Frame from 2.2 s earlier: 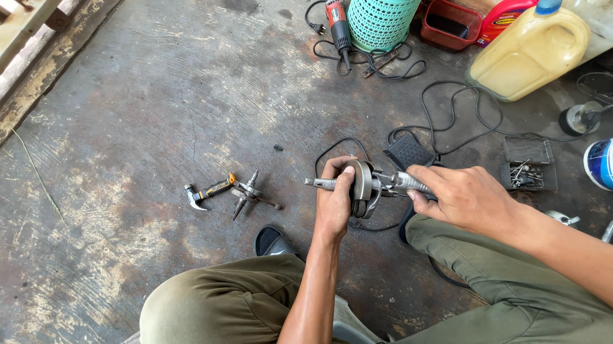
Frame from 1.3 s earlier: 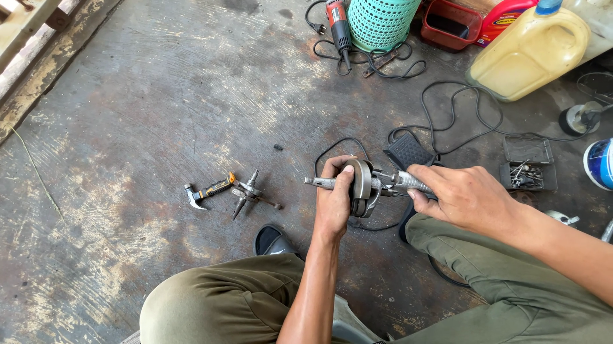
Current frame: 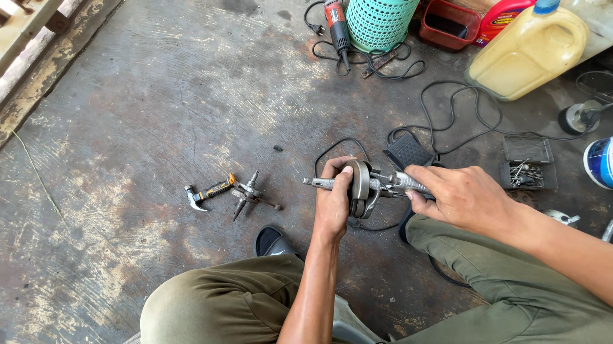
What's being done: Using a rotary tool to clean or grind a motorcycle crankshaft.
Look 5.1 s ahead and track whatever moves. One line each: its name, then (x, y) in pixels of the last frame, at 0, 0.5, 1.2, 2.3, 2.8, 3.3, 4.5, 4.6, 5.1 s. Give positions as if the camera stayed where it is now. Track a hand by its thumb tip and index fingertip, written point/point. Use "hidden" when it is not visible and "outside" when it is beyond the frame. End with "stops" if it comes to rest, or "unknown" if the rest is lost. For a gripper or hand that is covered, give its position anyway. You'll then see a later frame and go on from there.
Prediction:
silver rotary tool handpiece: (410, 183) (412, 182) (412, 180) (412, 181) (413, 179) (414, 180) (425, 177) (433, 169) (417, 182)
right hand: (414, 193)/(412, 169) (416, 193)/(413, 169) (417, 192)/(414, 169) (417, 192)/(414, 168) (418, 191)/(414, 168) (420, 191)/(416, 168) (433, 186)/(427, 163) (440, 180)/(434, 157) (425, 192)/(420, 169)

